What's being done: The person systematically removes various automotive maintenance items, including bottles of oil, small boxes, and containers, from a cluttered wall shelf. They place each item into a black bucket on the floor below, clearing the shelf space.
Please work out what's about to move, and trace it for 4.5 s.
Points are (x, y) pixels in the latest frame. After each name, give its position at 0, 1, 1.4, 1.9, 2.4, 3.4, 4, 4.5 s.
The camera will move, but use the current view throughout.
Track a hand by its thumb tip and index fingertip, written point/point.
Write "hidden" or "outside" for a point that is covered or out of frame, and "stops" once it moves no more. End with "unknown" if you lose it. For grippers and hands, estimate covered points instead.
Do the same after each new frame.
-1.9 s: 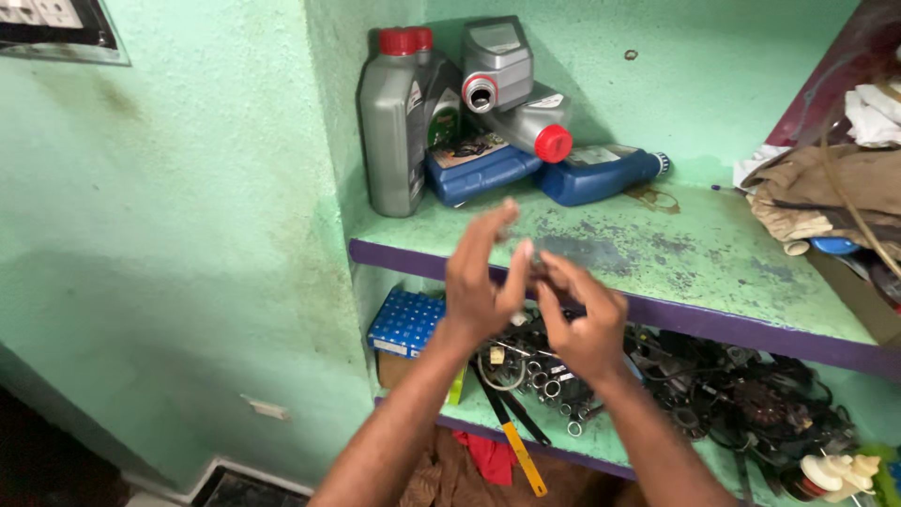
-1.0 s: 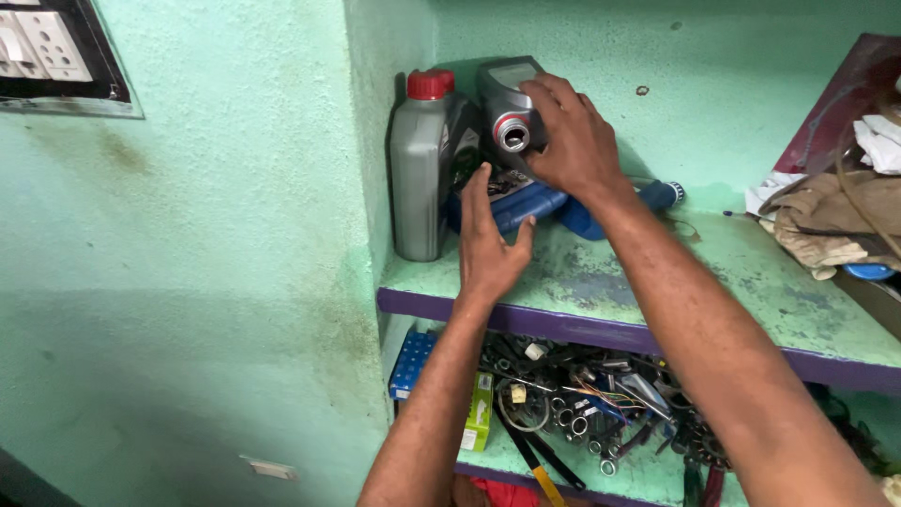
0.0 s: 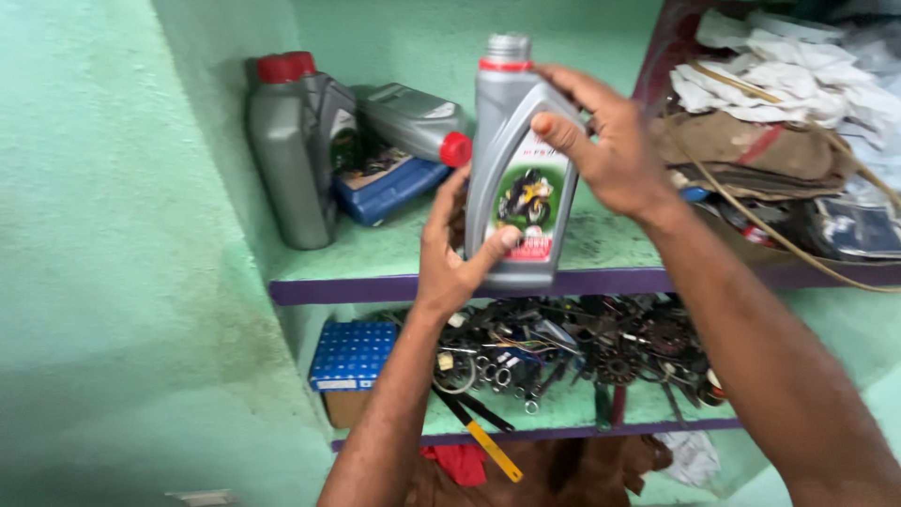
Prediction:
uncapped grey oil bottle with motorcycle label: (521, 176) (679, 431) (729, 506) outside outside outside outside outside
left hand: (513, 234)/(470, 165) (690, 413)/(675, 397) (744, 491)/(722, 475) outside outside outside outside (710, 447)/(696, 389)
right hand: (534, 127)/(537, 73) (690, 482)/(698, 443) outside outside outside outside outside (760, 444)/(725, 403)

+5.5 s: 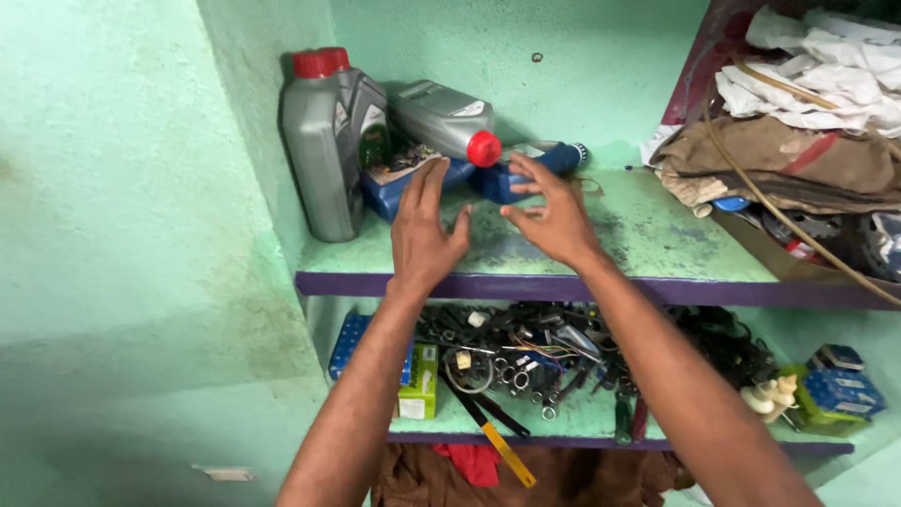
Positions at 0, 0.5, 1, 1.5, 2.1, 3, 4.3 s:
grey Castrol oil bottle with red cap: (442, 120) (441, 119) (464, 108) (558, 142) (644, 275) (758, 446) outside
left hand: (466, 211)/(444, 159) (462, 209)/(449, 151) (459, 202)/(444, 146) (511, 234)/(466, 162) (649, 289)/(612, 203) (770, 389)/(710, 333) outside
right hand: (503, 213)/(512, 153) (485, 164)/(472, 103) (511, 151)/(503, 84) (595, 176)/(617, 81) (706, 238)/(703, 194) outside/(807, 472) outside

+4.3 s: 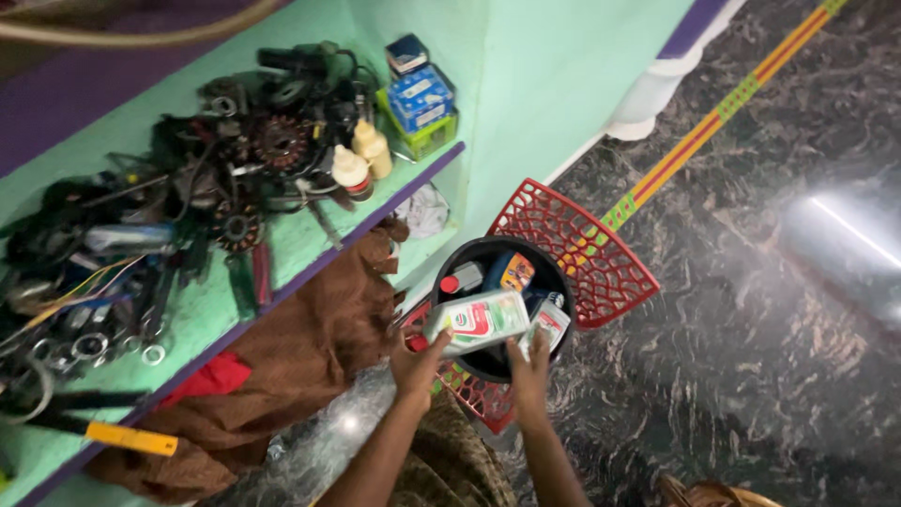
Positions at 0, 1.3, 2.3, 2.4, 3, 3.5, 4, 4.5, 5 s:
grey Castrol oil bottle with red cap: (476, 321) (524, 293) (524, 293) (524, 293) hidden hidden hidden hidden hidden
left hand: (451, 331)/(427, 328) (501, 338)/(495, 339) (114, 443)/(39, 401) outside unknown
right hand: (511, 342)/(533, 327) (501, 328)/(516, 310) (165, 410)/(150, 327) (49, 469)/(40, 366) unknown

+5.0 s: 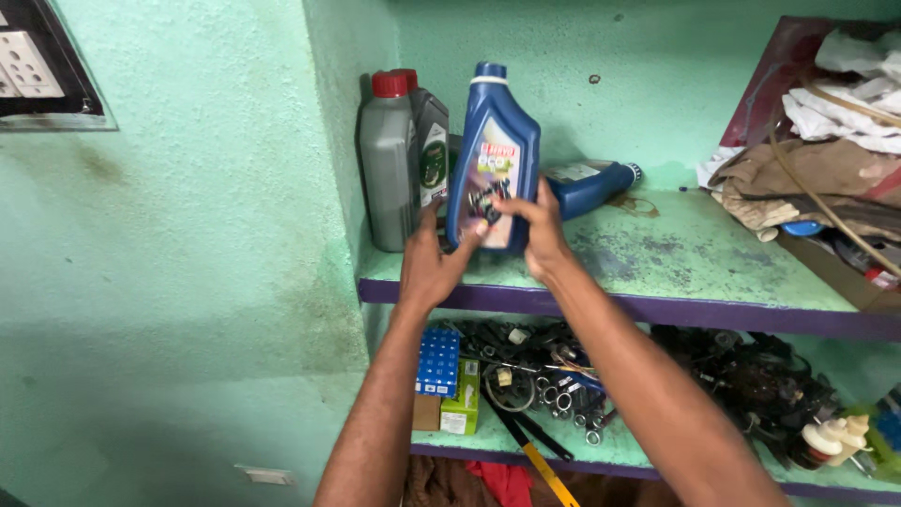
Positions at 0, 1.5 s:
blue Servo Eco oil bottle: (493, 166) (550, 194)
left hand: (483, 230)/(442, 197) (511, 275)/(503, 223)
right hand: (501, 204)/(507, 174) (556, 278)/(570, 219)

